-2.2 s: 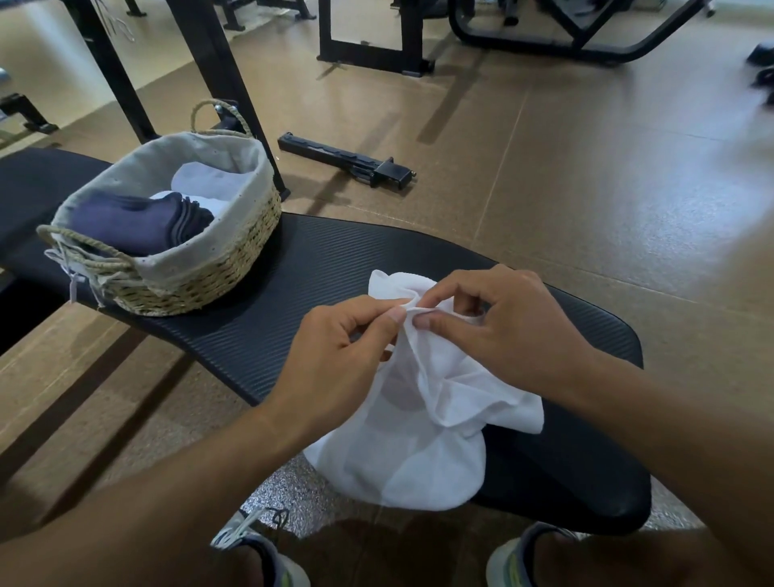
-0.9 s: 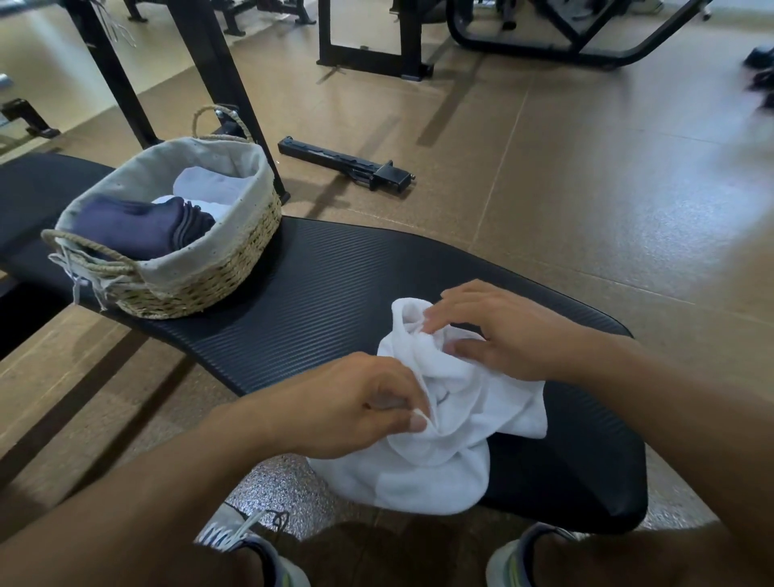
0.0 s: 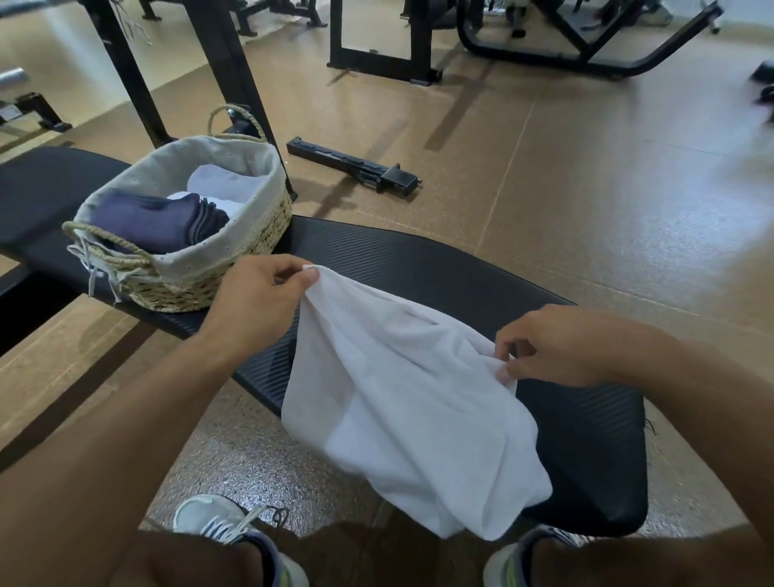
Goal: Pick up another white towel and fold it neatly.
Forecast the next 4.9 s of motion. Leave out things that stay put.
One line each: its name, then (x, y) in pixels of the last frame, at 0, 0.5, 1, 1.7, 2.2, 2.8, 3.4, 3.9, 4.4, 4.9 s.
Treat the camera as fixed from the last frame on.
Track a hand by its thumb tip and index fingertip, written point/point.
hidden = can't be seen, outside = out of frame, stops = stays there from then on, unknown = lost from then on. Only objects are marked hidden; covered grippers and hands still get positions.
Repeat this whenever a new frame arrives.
white towel: (409, 393) (400, 369) (391, 365) (399, 394) (392, 382) (364, 371) (377, 359) (385, 356) (387, 358) (395, 516)
left hand: (313, 263)/(320, 274) (291, 236)/(306, 245) (276, 217)/(291, 233) (354, 289)/(362, 302) (317, 262)/(324, 281) (271, 232)/(287, 246) (270, 236)/(283, 247) (306, 227)/(319, 242) (287, 226)/(298, 247) (334, 318)/(338, 333)
right hand: (494, 372)/(503, 376) (509, 326)/(537, 330) (476, 356)/(529, 352) (472, 367)/(486, 381) (495, 377)/(490, 381) (462, 343)/(471, 350) (493, 306)/(489, 300) (530, 328)/(532, 322) (509, 358)/(551, 342) (484, 507)/(492, 489)

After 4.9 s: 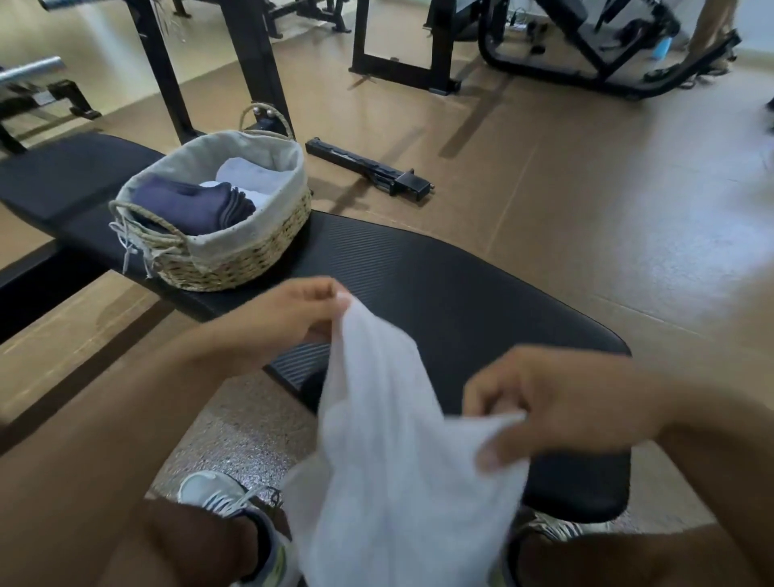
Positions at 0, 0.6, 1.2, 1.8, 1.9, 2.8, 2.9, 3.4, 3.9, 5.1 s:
white towel: (397, 478) (425, 373) (422, 369) (435, 409) (435, 407) (442, 401) (438, 401) (450, 372) (436, 356) (443, 340)
left hand: (350, 303)/(353, 317) (333, 241)/(344, 255) (337, 236)/(339, 252) (455, 317)/(432, 319) (452, 318)/(432, 319) (415, 295)/(437, 295) (403, 293)/(410, 276) (407, 295)/(421, 270) (408, 266)/(421, 265) (407, 314)/(388, 297)
right hand: (477, 468)/(485, 453) (542, 301)/(548, 319) (544, 273)/(542, 304) (433, 320)/(442, 326) (434, 322)/(441, 327) (444, 306)/(441, 307) (460, 295)/(450, 301) (508, 252)/(503, 248) (531, 240)/(513, 256) (473, 270)/(480, 238)

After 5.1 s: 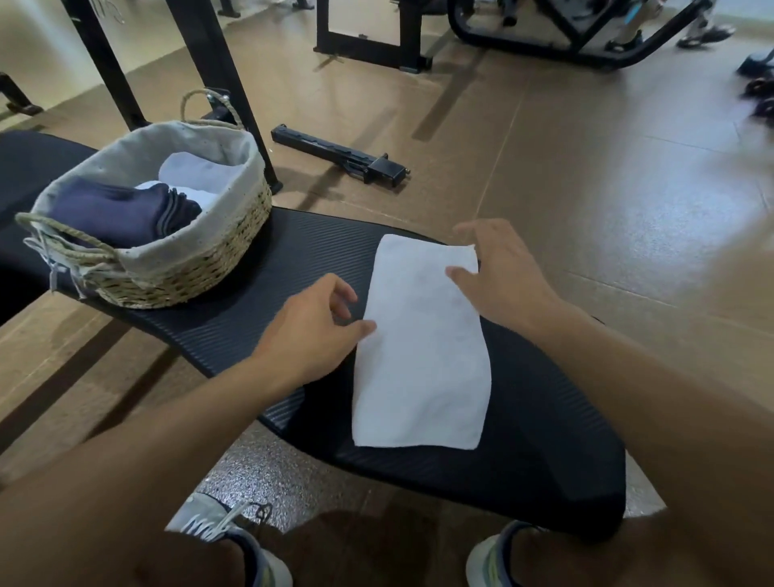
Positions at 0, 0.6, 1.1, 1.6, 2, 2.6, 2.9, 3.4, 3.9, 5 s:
white towel: (421, 345) (421, 330) (419, 333) (420, 335) (421, 339) (422, 345) (422, 341) (421, 341) (419, 335) (407, 363)
left hand: (379, 321)/(358, 302) (422, 394)/(432, 344) (407, 318)/(401, 376) (388, 323)/(387, 356) (376, 405)/(433, 374) (433, 438)/(450, 379) (436, 392)/(439, 380) (407, 436)/(440, 375) (415, 451)/(441, 372) (393, 305)/(378, 331)
right hand: (449, 265)/(455, 229) (461, 387)/(459, 365) (429, 378)/(439, 350) (445, 389)/(464, 386) (482, 438)/(479, 426) (471, 418)/(478, 384) (434, 439)/(430, 369) (458, 449)/(462, 421) (450, 424)/(448, 410) (435, 346)/(425, 321)

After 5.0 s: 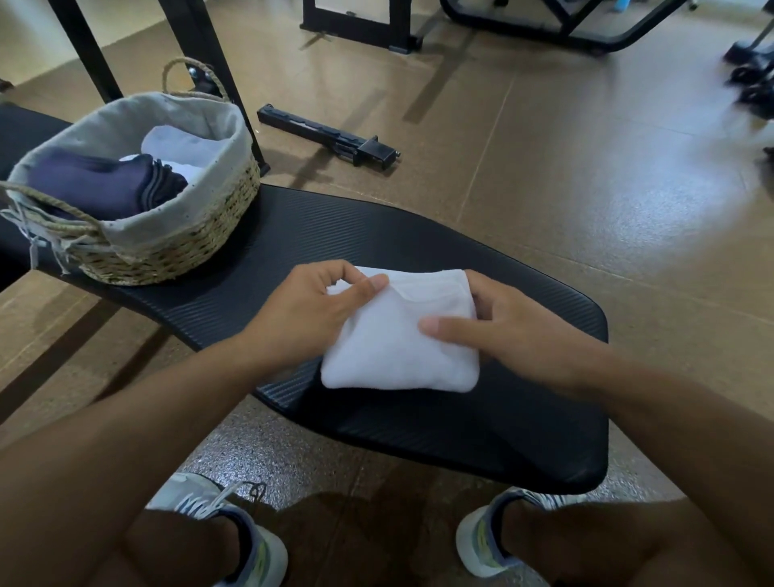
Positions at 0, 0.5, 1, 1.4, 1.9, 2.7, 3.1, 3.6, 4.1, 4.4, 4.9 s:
left hand: (385, 276)/(369, 302) (379, 303)/(366, 291) (349, 286)/(347, 291) (369, 295)/(350, 290) (374, 307)/(364, 266) (375, 345)/(358, 323) (375, 305)/(357, 303) (375, 341)/(352, 304) (367, 380)/(360, 328) (374, 334)/(361, 296) (379, 343)/(365, 316)
right hand: (426, 313)/(416, 291) (441, 289)/(428, 290) (431, 288)/(441, 288) (428, 289)/(438, 287) (415, 305)/(412, 245) (430, 353)/(445, 325) (431, 313)/(438, 297) (440, 339)/(447, 306) (418, 362)/(427, 330) (422, 335)/(432, 297) (419, 346)/(440, 318)

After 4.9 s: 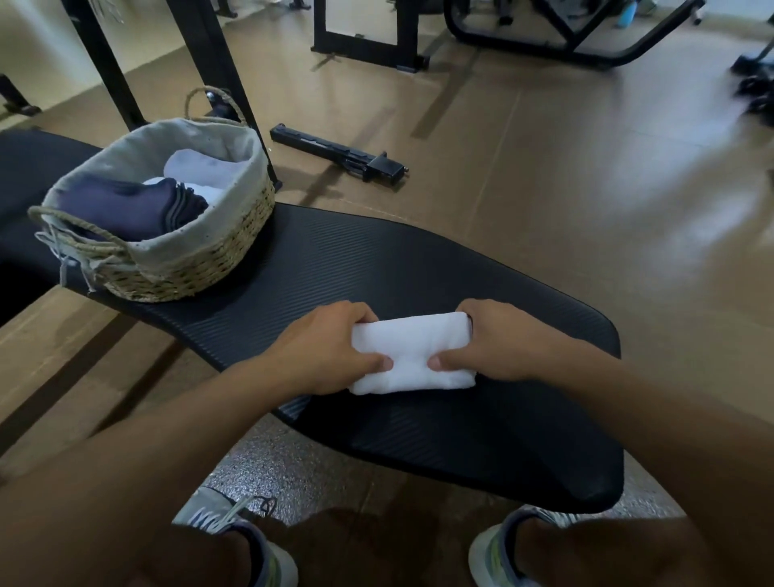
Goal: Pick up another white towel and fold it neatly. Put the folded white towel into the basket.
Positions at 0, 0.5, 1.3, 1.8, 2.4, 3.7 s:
white towel: (412, 353) (408, 351) (349, 318) (188, 140) (183, 174) (162, 170)
left hand: (392, 358)/(378, 332) (405, 289)/(371, 257) (324, 246)/(321, 249) (218, 235)/(185, 211) (225, 229)/(172, 171) (237, 242)/(168, 182)
right hand: (431, 362)/(451, 333) (396, 302)/(407, 246) (339, 264)/(321, 258) (163, 81)/(160, 93) (156, 141)/(187, 153) (165, 165)/(164, 142)

